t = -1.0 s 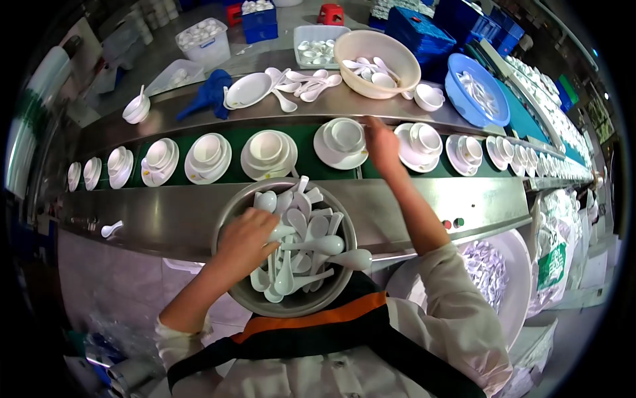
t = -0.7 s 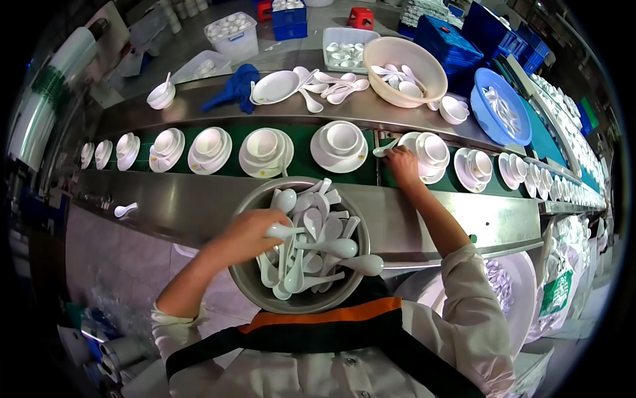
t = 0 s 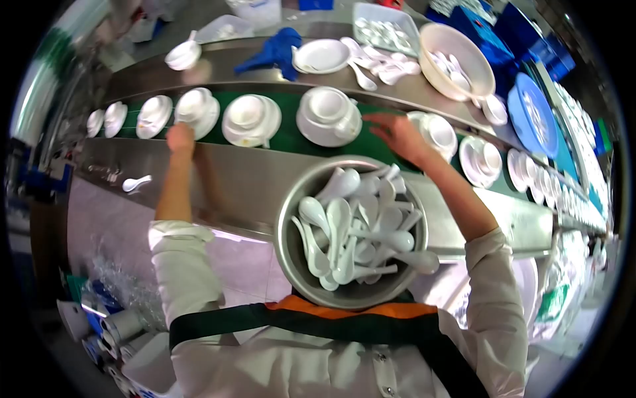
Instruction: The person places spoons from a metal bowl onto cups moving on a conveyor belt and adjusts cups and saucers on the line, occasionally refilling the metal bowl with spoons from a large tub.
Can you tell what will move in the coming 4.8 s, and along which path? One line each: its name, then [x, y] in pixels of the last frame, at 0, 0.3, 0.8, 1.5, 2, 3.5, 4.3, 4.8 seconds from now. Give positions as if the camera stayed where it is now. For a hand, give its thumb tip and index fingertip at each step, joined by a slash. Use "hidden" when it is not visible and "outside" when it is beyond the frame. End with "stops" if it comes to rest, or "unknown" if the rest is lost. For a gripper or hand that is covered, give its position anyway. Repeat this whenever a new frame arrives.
white ceramic spoon: hidden hidden hidden [377, 188] [416, 183] hidden hidden hidden
white ceramic spoon: hidden hidden hidden hidden hidden hidden [420, 199] [412, 138]
left hand: [189, 128]/[186, 130] [321, 188]/[313, 179] [343, 189]/[340, 179] [279, 111]/[276, 112] [352, 197]/[354, 185] [392, 135]/[388, 143] [414, 210]/[427, 191] [411, 128]/[412, 127]
right hand: [373, 134]/[367, 123] [388, 190]/[391, 180] [425, 207]/[418, 196] [408, 150]/[408, 135] [451, 186]/[449, 179] [466, 173]/[471, 175] [473, 175]/[475, 177] [473, 231]/[475, 219]

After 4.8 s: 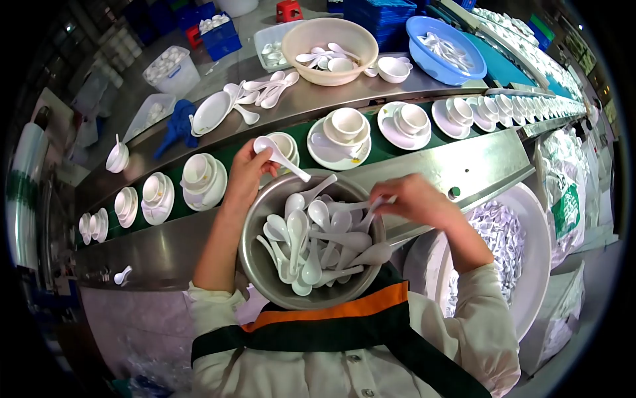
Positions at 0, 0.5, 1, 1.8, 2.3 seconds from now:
white ceramic spoon: [277, 156] [258, 161] hidden hidden hidden
white ceramic spoon: [369, 216] [371, 147] hidden hidden hidden
left hand: [270, 149]/[273, 146] [250, 157]/[243, 153] [213, 172]/[208, 164] [196, 170]/[195, 166] [328, 215]/[324, 204]
right hand: [379, 214]/[376, 201] [372, 146]/[383, 147] [319, 200]/[310, 189] [327, 159]/[336, 152] [387, 141]/[379, 144]

